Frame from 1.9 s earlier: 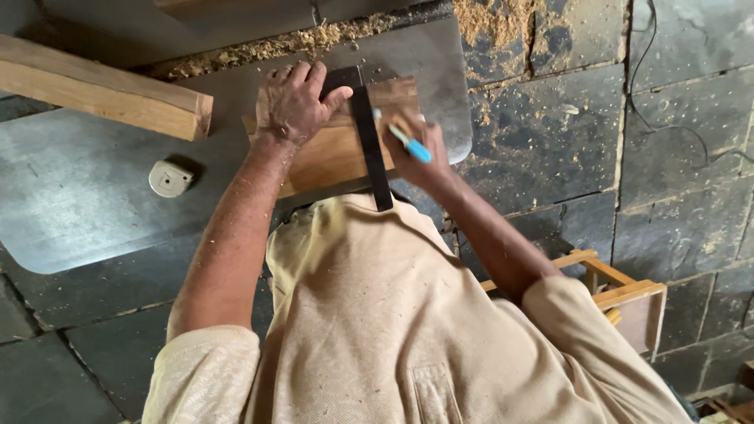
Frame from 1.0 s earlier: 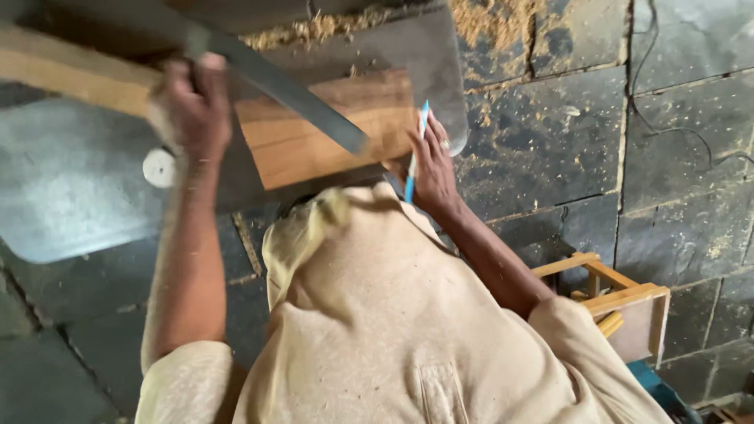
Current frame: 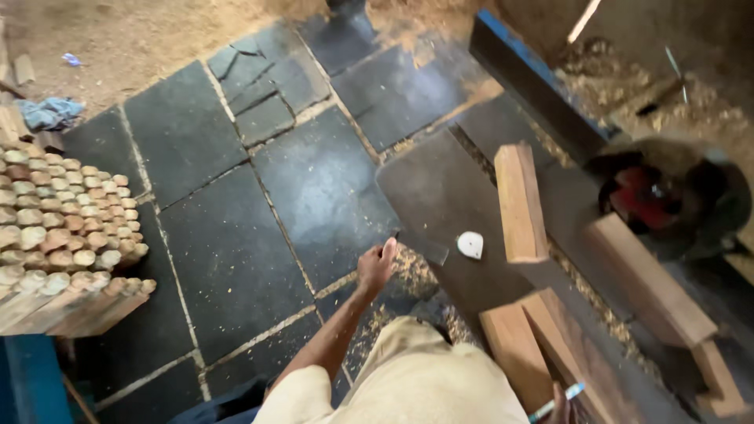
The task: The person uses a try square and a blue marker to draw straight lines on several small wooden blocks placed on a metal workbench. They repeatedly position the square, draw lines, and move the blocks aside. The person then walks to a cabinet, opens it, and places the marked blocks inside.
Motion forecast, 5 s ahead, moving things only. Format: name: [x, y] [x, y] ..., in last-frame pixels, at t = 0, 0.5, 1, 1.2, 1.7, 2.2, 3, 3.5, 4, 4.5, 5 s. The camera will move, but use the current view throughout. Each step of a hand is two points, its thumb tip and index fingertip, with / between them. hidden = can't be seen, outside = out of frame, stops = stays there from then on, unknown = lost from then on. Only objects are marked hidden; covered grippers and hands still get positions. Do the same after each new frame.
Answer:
black metal try square: [418, 245] [430, 240] [416, 252] [452, 281] [491, 288] [570, 369] [561, 404] [565, 415] [567, 419] [565, 415] [564, 413]
blue and white marker pen: [556, 403] [539, 200] [644, 421] [624, 411] [627, 405] [619, 403] outside outside outside outside outside
wooden block with dark grain: [574, 353] [574, 353] [572, 361] [564, 350] [557, 352] [540, 367] [556, 381] [529, 388] [527, 394] [525, 391] [524, 384]
light brown wooden block: [521, 359] [519, 184] [545, 237] stops
left hand: [392, 239]/[388, 254] [402, 228]/[397, 243] [416, 255]/[415, 264] [459, 255]/[448, 271] [502, 258]/[481, 267] [583, 336]/[560, 303] [563, 366]/[557, 341] [553, 382]/[556, 353] [551, 388]/[555, 357] [552, 383]/[558, 353] [556, 377]/[562, 348]
right hand: [523, 364]/[559, 350] [506, 212]/[546, 192] [607, 411]/[645, 394] outside/[633, 396] outside/[616, 384] outside/[610, 382] outside outside outside outside/[598, 421] outside/[592, 418]

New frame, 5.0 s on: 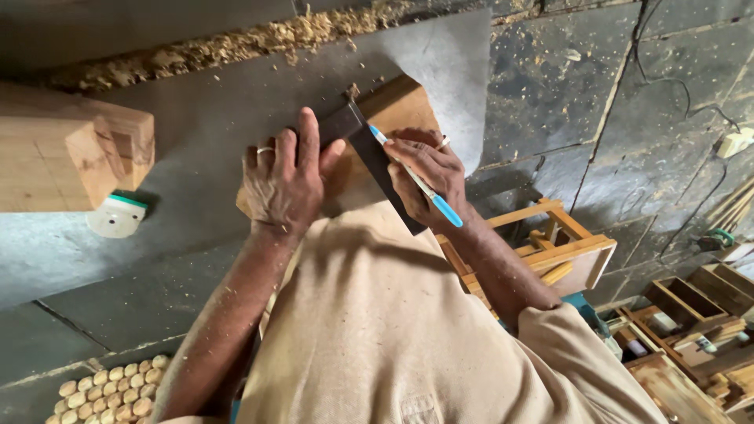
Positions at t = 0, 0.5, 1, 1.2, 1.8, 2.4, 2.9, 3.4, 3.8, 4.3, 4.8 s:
black metal try square: [379, 163] [377, 153] [374, 142] [370, 133] [363, 163] [327, 168] [123, 279] [135, 315] [154, 270] [205, 277] [204, 290]
blue and white marker pen: [415, 175] [397, 72] [485, 150] [450, 85] [440, 130] [461, 130] [125, 75] outside outside [463, 57] [416, 99]
wooden block with dark grain: [342, 159] [327, 143] [331, 122] [334, 112] [346, 131] [342, 135] [276, 142] [276, 142] [276, 142] [276, 142] [322, 151]
light brown wooden block: [53, 155] [53, 155] [53, 155] [53, 155] [53, 155] [53, 155] outside outside [249, 122] [303, 158] [303, 158]
left hand: [340, 143]/[306, 110] [335, 125]/[301, 93] [331, 111]/[296, 80] [326, 106]/[289, 72] [319, 149]/[279, 126] [268, 171]/[239, 151] [177, 223]/[184, 220] [148, 266]/[159, 262] [173, 216]/[180, 215] [221, 196]/[208, 173] [241, 203]/[235, 193]
right hand: [399, 167]/[393, 151] [378, 105]/[383, 106] [451, 133]/[444, 125] [431, 100]/[435, 53] [415, 137]/[431, 109] [466, 115]/[455, 92] [120, 130]/[38, 45] [46, 51]/outside [249, 56]/outside [410, 81]/[442, 17] [390, 141]/[415, 63]

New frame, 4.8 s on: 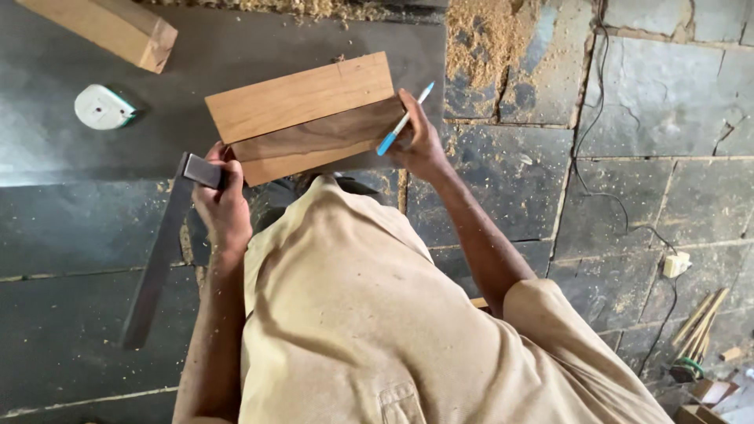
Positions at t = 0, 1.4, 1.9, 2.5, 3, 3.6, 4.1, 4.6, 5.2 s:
black metal try square: [165, 241] hidden hidden [317, 152] [358, 108] [366, 118] stops
blue and white marker pen: [404, 119] [395, 105] [395, 99] [423, 153] [432, 155] [414, 155] [409, 153] [413, 167] [412, 110]
right hand: [378, 152]/[405, 91] [356, 123]/[387, 76] [369, 117]/[386, 83] [412, 143]/[411, 122] [424, 147]/[418, 131] [401, 144]/[400, 129] [396, 143]/[395, 127] [402, 159]/[397, 146] [397, 116]/[392, 117]

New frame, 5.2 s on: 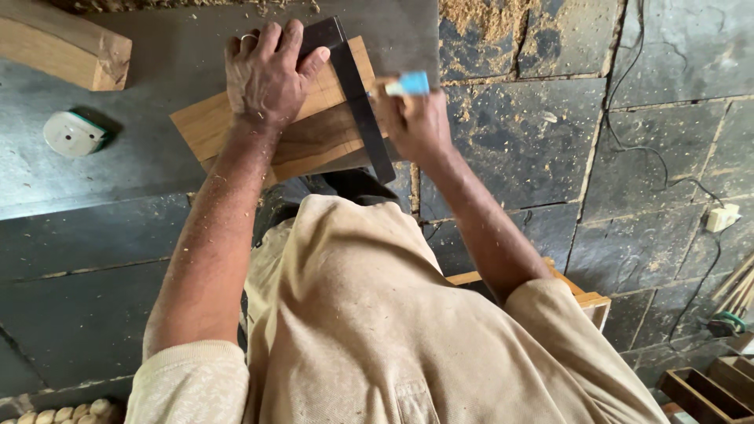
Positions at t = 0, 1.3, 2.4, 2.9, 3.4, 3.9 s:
black metal try square: [357, 97] [171, 226] [366, 170] [385, 177] stops
blue and white marker pen: [403, 86] [411, 133] [457, 165] [437, 194] [425, 190] [418, 180]
wooden block with dark grain: [300, 141] [313, 158] [319, 168] [315, 175] stops
left hand: [324, 52]/[294, 29] [222, 166]/[203, 163] [344, 154]/[315, 127] [368, 160]/[348, 131] [365, 156]/[347, 122] [364, 149]/[346, 114]
right hand: [386, 95]/[381, 97] [382, 134]/[397, 118] [442, 150]/[440, 133] [429, 187]/[428, 168] [413, 181]/[410, 161] [405, 172]/[403, 152]

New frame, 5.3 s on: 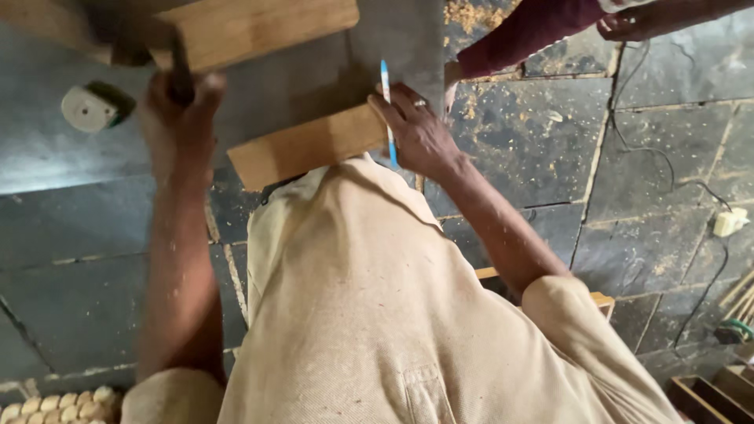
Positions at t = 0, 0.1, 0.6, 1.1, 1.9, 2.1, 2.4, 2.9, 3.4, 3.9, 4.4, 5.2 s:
black metal try square: [174, 59] [93, 116] [138, 251] [167, 240] [157, 257] [145, 276] [156, 271] [184, 303] [237, 219] [240, 207] [239, 221] [257, 208]
blue and white marker pen: [388, 114] [387, 101] [396, 96] [420, 102] [156, 28] [155, 56] [206, 6] outside [323, 51] [414, 101] [410, 110] [421, 103]
wooden block with dark grain: [312, 146] [312, 137] [307, 116] [318, 109] [17, 30] [55, 42] [57, 25] stops
light brown wooden block: [257, 26] [257, 26] [257, 26] [257, 26] [257, 26] [257, 26] [257, 26] [257, 26] [302, 118] [314, 120] [314, 119] [324, 113]
wooden block with dark edge stripe: hidden hidden hidden hidden hidden hidden hidden outside [309, 59] [303, 66] [304, 67] [317, 62]
left hand: [214, 75]/[195, 85] [194, 132]/[184, 143] [207, 227]/[205, 243] [216, 228]/[212, 235] [186, 248]/[187, 250] [184, 260]/[185, 268] [191, 255]/[194, 264] [201, 283]/[202, 282] [212, 155]/[195, 148] [247, 137]/[229, 138] [236, 132]/[214, 112] [248, 127]/[219, 105]
right hand: [391, 138]/[385, 91] [380, 133]/[370, 88] [384, 134]/[381, 84] [393, 120]/[397, 100] [127, 48]/outside [107, 55]/outside unknown

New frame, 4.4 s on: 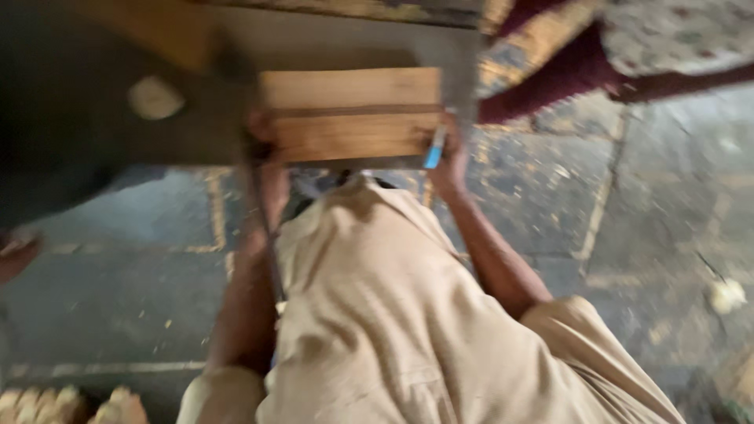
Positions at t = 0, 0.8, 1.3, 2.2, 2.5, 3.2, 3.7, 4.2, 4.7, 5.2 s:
black metal try square: [264, 224] [282, 214] [333, 145] [336, 79] [361, 107] [381, 97] [384, 95] [388, 90] [390, 88] [383, 89]
blue and white marker pen: [437, 141] [448, 136] [446, 133] [448, 137] [442, 137] [439, 141] [462, 116] [429, 114] [431, 31] [479, 132]
left hand: [277, 141]/[260, 120] [288, 138]/[265, 115] [296, 107]/[278, 86] [334, 154]/[333, 137] [345, 185]/[357, 149] [359, 171]/[388, 143] [359, 174]/[389, 142] [368, 172]/[394, 139] [374, 167]/[396, 134] [369, 171]/[390, 138]
right hand: [422, 133]/[441, 105] [427, 131]/[439, 106] [424, 129]/[442, 100] [425, 136]/[445, 106] [421, 139]/[439, 102] [418, 142]/[437, 107] [445, 100]/[442, 83] [416, 107]/[412, 88] [414, 49]/[410, 55] [454, 125]/[453, 115]

